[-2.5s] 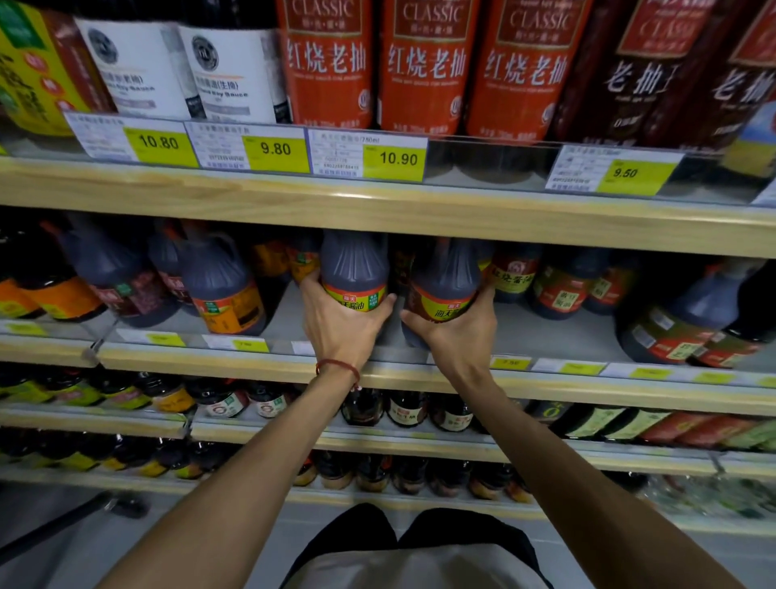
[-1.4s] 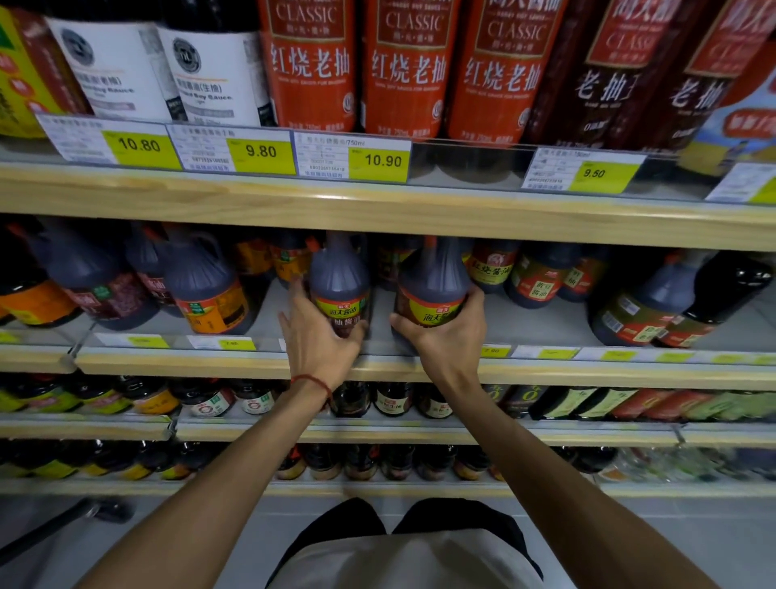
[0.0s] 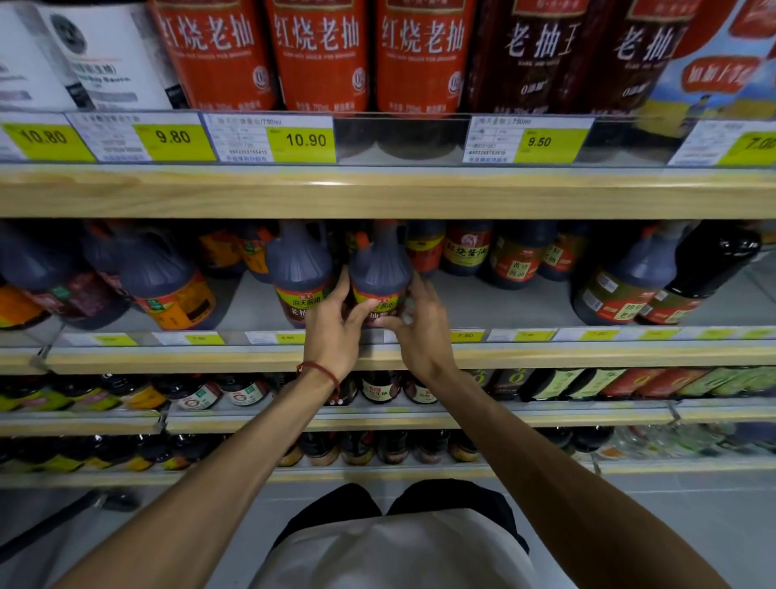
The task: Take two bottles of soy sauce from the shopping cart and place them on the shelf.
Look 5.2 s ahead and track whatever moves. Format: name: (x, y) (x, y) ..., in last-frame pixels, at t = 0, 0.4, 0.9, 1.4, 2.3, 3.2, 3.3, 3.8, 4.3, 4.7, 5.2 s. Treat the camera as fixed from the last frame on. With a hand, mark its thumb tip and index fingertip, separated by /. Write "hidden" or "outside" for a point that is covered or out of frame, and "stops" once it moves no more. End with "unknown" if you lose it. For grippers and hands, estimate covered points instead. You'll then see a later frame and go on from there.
soy sauce jug with lime and maroon label: (380, 277) (369, 276) (361, 280) stops
left hand: (375, 296)/(349, 258) (362, 296)/(349, 275) (305, 350)/(301, 323) outside/(82, 565) unknown
right hand: (371, 317)/(400, 267) (369, 319)/(396, 270) (358, 360)/(357, 325) (181, 546)/(204, 488) unknown

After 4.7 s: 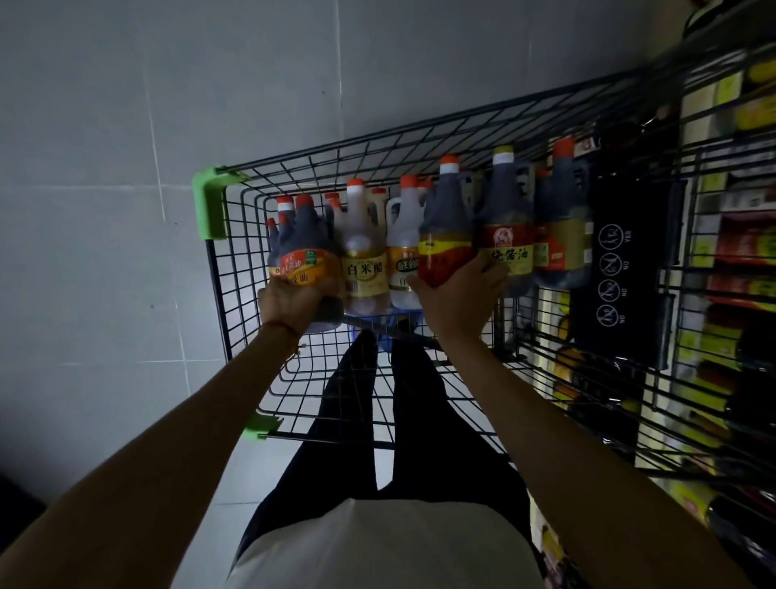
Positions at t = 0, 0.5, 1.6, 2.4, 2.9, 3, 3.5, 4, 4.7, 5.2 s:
soy sauce jug with orange label: (309, 259) (317, 256) (349, 272) outside outside outside outside outside outside outside
soy sauce jug with yellow and red label: (446, 233) (441, 231) (454, 304) outside outside outside outside outside outside outside
left hand: (342, 284)/(310, 280) (349, 287)/(314, 276) (389, 335)/(346, 300) outside outside outside outside outside outside outside
right hand: (406, 277)/(485, 254) (393, 278)/(478, 251) (397, 346)/(454, 322) outside outside outside outside outside outside outside

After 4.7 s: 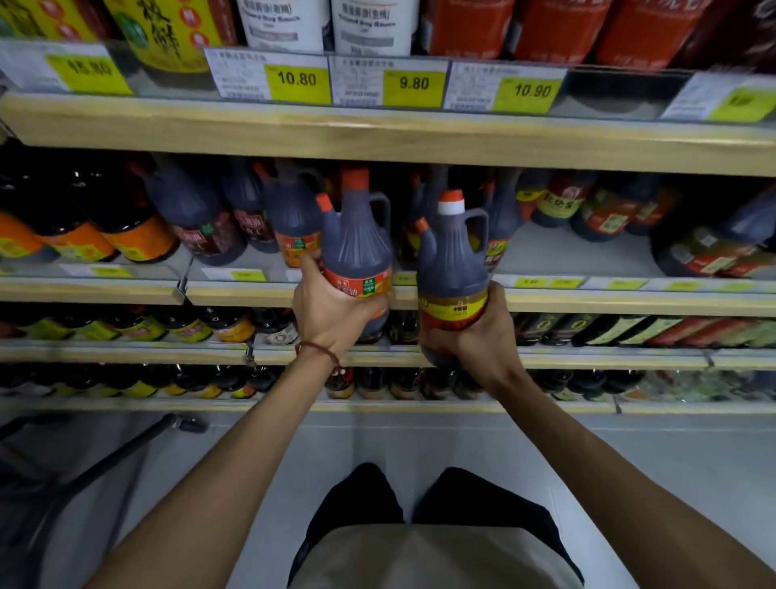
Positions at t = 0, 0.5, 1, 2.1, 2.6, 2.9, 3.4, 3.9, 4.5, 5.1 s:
soy sauce jug with orange label: (356, 261) (367, 232) (367, 218) (369, 215) (367, 226) stops
soy sauce jug with yellow and red label: (452, 284) (450, 270) (448, 277) (458, 281) (446, 286) (457, 289) (539, 293) (608, 274) (566, 242) (542, 225)
left hand: (394, 294)/(335, 256) (398, 271)/(339, 225) (400, 249)/(339, 210) (403, 243)/(340, 209) (385, 258)/(335, 223) (420, 290)/(420, 266) (557, 326)/(534, 289) (639, 319)/(602, 259) (575, 267)/(559, 224) (554, 254)/(528, 217)
right hand: (429, 342)/(467, 295) (419, 325)/(463, 277) (420, 331)/(461, 283) (429, 332)/(472, 285) (423, 339)/(462, 292) (423, 338)/(469, 294) (536, 353)/(552, 295) (616, 336)/(635, 271) (571, 272)/(600, 228) (543, 268)/(559, 228)

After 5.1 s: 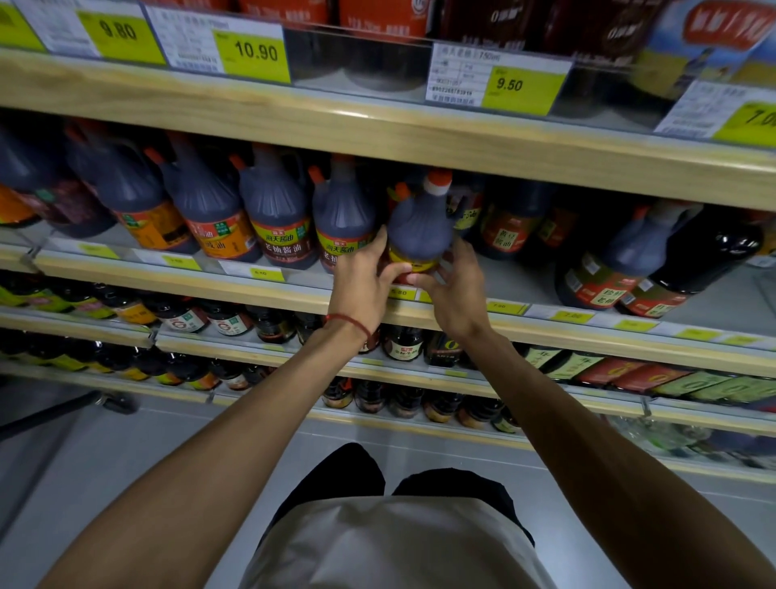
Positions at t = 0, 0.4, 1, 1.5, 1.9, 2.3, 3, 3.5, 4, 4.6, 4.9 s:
left hand: (409, 260)/(388, 218) (399, 262)/(388, 241) (316, 358)/(289, 338) outside outside outside outside outside outside outside outside
right hand: (404, 276)/(434, 235) (404, 269)/(431, 231) (346, 352)/(349, 335) outside/(17, 455) outside outside outside outside outside outside outside

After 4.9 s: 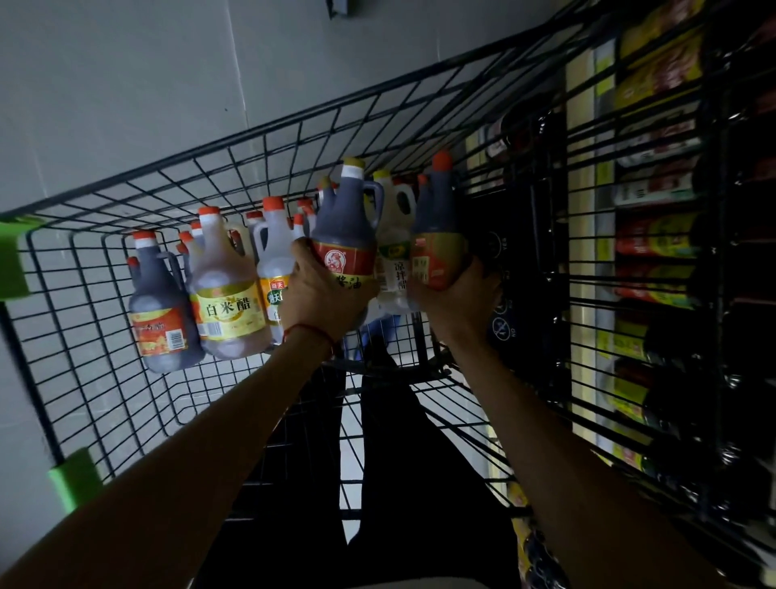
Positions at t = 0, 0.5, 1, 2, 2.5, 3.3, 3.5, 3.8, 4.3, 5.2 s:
yellow-capped soy sauce jug: (344, 243) (344, 245) (351, 286) outside outside outside outside outside outside outside
soy sauce jug with olive and red label: (438, 237) (438, 245) (446, 288) outside outside outside outside outside outside outside
left hand: (373, 284)/(317, 246) (375, 288)/(319, 244) (388, 337)/(323, 283) outside outside outside outside outside outside outside
right hand: (403, 287)/(463, 259) (412, 299)/(453, 275) (399, 358)/(448, 324) outside outside outside outside outside outside outside

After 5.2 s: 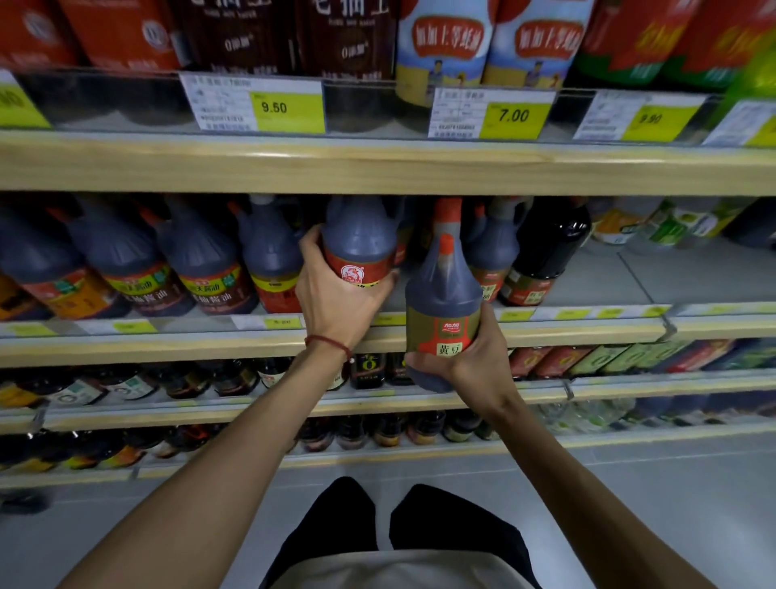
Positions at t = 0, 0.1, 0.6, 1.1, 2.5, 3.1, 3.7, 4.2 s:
soy sauce jug with olive and red label: (443, 306) (442, 302) (432, 303) (431, 311) (442, 275) (428, 262) (422, 261) (418, 258)
left hand: (398, 268)/(327, 228) (397, 266)/(327, 228) (392, 280)/(328, 242) (379, 291)/(308, 250) (444, 312)/(402, 252) (434, 290)/(394, 250) (423, 286)/(384, 255) (352, 339)/(337, 323)
right hand: (408, 359)/(450, 303) (406, 354)/(450, 297) (403, 355)/(443, 297) (404, 367)/(441, 308) (440, 307)/(460, 264) (447, 320)/(449, 265) (446, 328)/(444, 272) (399, 343)/(395, 318)

